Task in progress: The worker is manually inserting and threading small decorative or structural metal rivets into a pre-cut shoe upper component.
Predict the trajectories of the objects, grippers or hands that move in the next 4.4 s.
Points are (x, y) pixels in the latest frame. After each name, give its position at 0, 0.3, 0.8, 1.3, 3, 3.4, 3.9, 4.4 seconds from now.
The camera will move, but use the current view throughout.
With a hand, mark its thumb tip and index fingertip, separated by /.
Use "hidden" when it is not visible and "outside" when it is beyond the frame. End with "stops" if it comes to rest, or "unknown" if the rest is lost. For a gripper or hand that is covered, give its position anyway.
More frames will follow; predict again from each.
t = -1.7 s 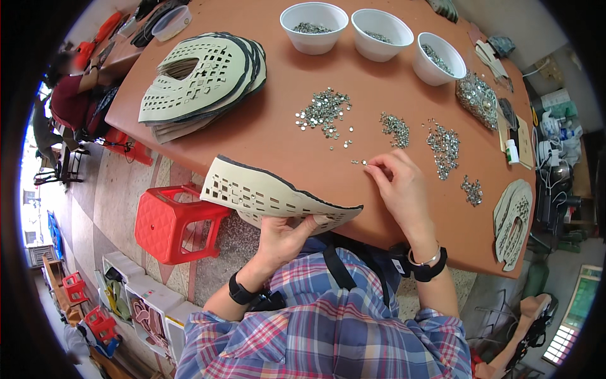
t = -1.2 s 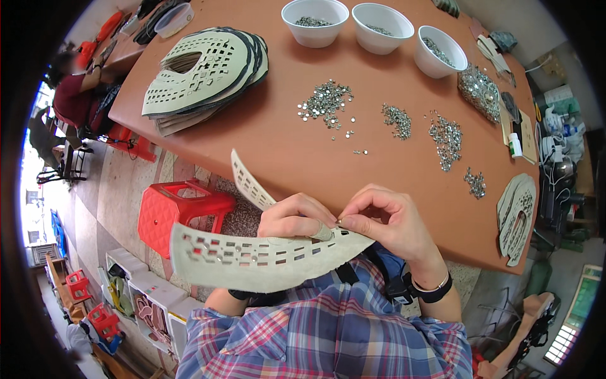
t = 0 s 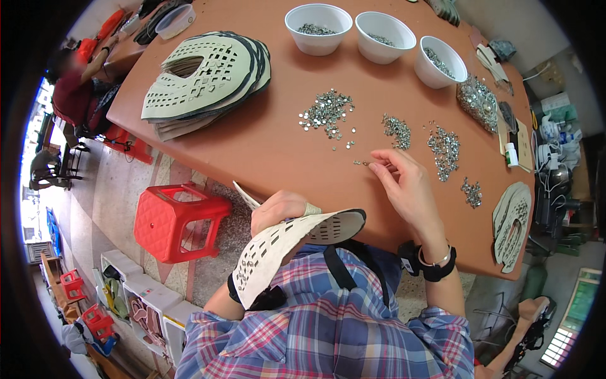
beige perforated shoe upper: (294, 235) (308, 199) (306, 186) (318, 188) (314, 209) (301, 212) (297, 204) (289, 225)
small silver rivet: hidden hidden hidden (396, 158) (336, 219) hidden hidden hidden
left hand: (318, 222)/(314, 214) (300, 198)/(304, 186) (299, 196)/(305, 182) (313, 208)/(323, 190) (324, 224)/(332, 204) (319, 224)/(322, 206) (303, 218)/(302, 200) (315, 232)/(316, 224)
right hand: (377, 166)/(376, 157) (371, 164)/(371, 160) (398, 146)/(398, 145) (403, 162)/(404, 160) (343, 214)/(362, 186) (335, 215)/(350, 182) (370, 159)/(372, 149) (387, 141)/(392, 140)

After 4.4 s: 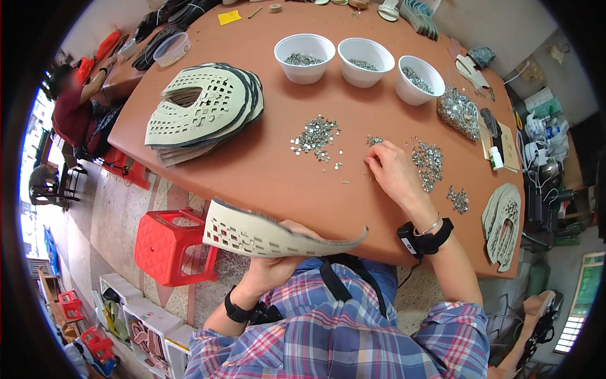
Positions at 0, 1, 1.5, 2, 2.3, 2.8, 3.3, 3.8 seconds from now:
beige perforated shoe upper: (284, 241) (296, 274) (288, 238) (305, 208) (305, 208) (313, 217) stops
small silver rivet: (365, 159) (329, 250) hidden hidden hidden hidden hidden hidden
small silver rivet: hidden hidden hidden (388, 169) (368, 206) (341, 220) (343, 214) (339, 218)
left hand: (309, 246)/(309, 238) (321, 263)/(323, 243) (304, 237)/(307, 227) (306, 219)/(310, 207) (305, 224)/(308, 206) (315, 230)/(323, 214) (318, 238)/(322, 208) (322, 241)/(326, 218)
right hand: (370, 159)/(375, 157) (342, 254)/(335, 247) (377, 193)/(370, 187) (393, 169)/(395, 168) (375, 208)/(378, 201) (351, 226)/(345, 215) (348, 218)/(348, 211) (345, 221)/(344, 216)

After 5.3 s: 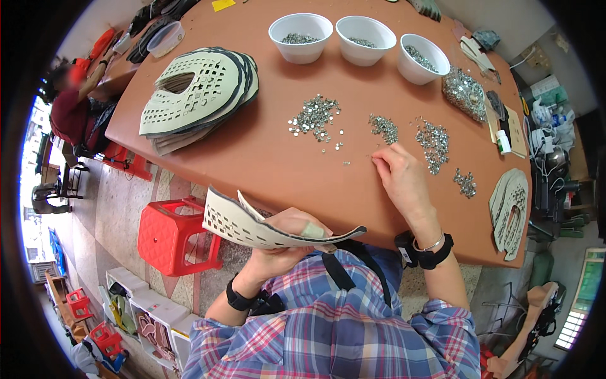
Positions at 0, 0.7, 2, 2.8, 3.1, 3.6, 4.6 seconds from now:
beige perforated shoe upper: (279, 235) (303, 270) (291, 277) (282, 275) (287, 284) (263, 269) (281, 251)
small silver rivet: (372, 157) (338, 240) (337, 237) hidden hidden hidden hidden
left hand: (323, 247)/(322, 239) (332, 268)/(332, 245) (330, 264)/(329, 241) (309, 292)/(322, 253) (276, 285)/(277, 269) (240, 283)/(243, 264) (308, 254)/(309, 234)
right hand: (379, 158)/(379, 158) (345, 239)/(340, 234) (347, 235)/(343, 226) (342, 262)/(333, 258) (333, 271)/(323, 261) outside (386, 189)/(387, 184)

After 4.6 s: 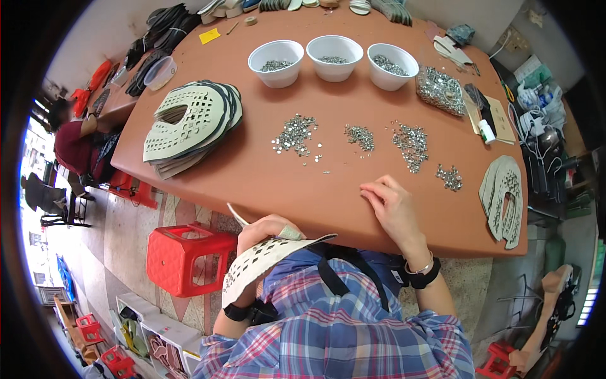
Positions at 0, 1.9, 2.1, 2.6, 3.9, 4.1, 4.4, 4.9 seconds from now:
beige perforated shoe upper: (270, 252) (263, 239) (278, 216) (285, 198) (289, 209) (293, 208) (287, 206) (276, 222)
small silver rivet: hidden hidden hidden (351, 166) (321, 212) hidden hidden hidden
left hand: (293, 252)/(295, 236) (279, 226)/(274, 216) (272, 212)/(271, 200) (284, 207)/(296, 201) (308, 223)/(313, 207) (313, 225)/(316, 203) (302, 213)/(298, 195) (290, 227)/(288, 213)
right hand: (369, 191)/(370, 187) (362, 187)/(360, 162) (384, 167)/(385, 157) (359, 166)/(361, 166) (326, 205)/(338, 187) (327, 203)/(347, 179) (350, 173)/(352, 169) (346, 156)/(349, 155)

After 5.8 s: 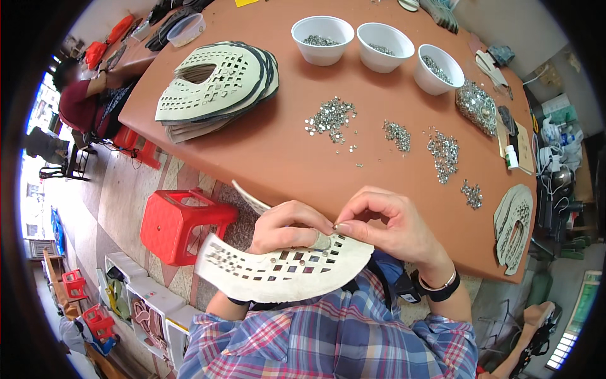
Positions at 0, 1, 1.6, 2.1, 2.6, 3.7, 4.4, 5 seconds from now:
beige perforated shoe upper: (298, 268) (296, 251) (313, 189) (313, 199) (305, 198) (308, 189) (319, 191) (316, 193)
small silver rivet: hidden hidden (380, 157) (342, 198) (340, 200) (337, 190) (350, 195) (344, 195)
left hand: (320, 257)/(317, 240) (330, 236)/(326, 213) (307, 206)/(316, 183) (317, 209)/(335, 199) (321, 213)/(331, 208) (329, 209)/(333, 200) (335, 209)/(339, 192) (332, 213)/(337, 198)
right hand: (345, 227)/(342, 224) (366, 206)/(348, 212) (387, 161)/(385, 158) (347, 203)/(347, 197) (343, 204)/(344, 199) (345, 195)/(348, 188) (354, 197)/(353, 190) (347, 199)/(349, 192)

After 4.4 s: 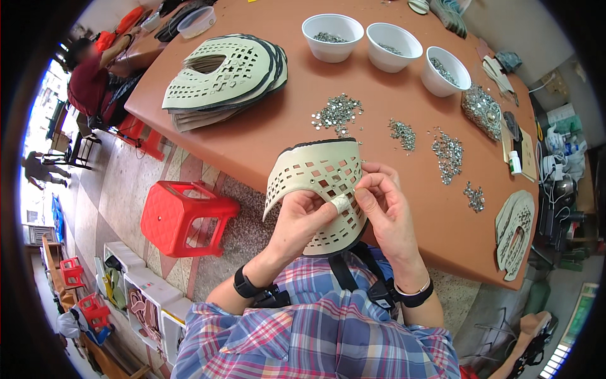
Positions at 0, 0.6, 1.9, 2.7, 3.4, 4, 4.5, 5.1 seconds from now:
beige perforated shoe upper: (324, 185) (321, 186) (317, 184) (315, 192) (328, 190) (306, 196) (304, 250) (313, 258)
small silver rivet: hidden hidden hidden hidden hidden (358, 138) (342, 187) (341, 230)
left hand: (339, 204)/(343, 187) (336, 207)/(341, 192) (332, 204)/(341, 190) (327, 215)/(333, 200) (331, 210)/(335, 192) (312, 210)/(311, 187) (324, 242)/(324, 229) (338, 255)/(332, 228)
right hand: (358, 192)/(358, 185) (352, 194)/(354, 187) (353, 193)/(356, 189) (341, 205)/(360, 155) (346, 199)/(358, 177) (367, 139)/(365, 137) (348, 190)/(347, 187) (350, 235)/(347, 226)

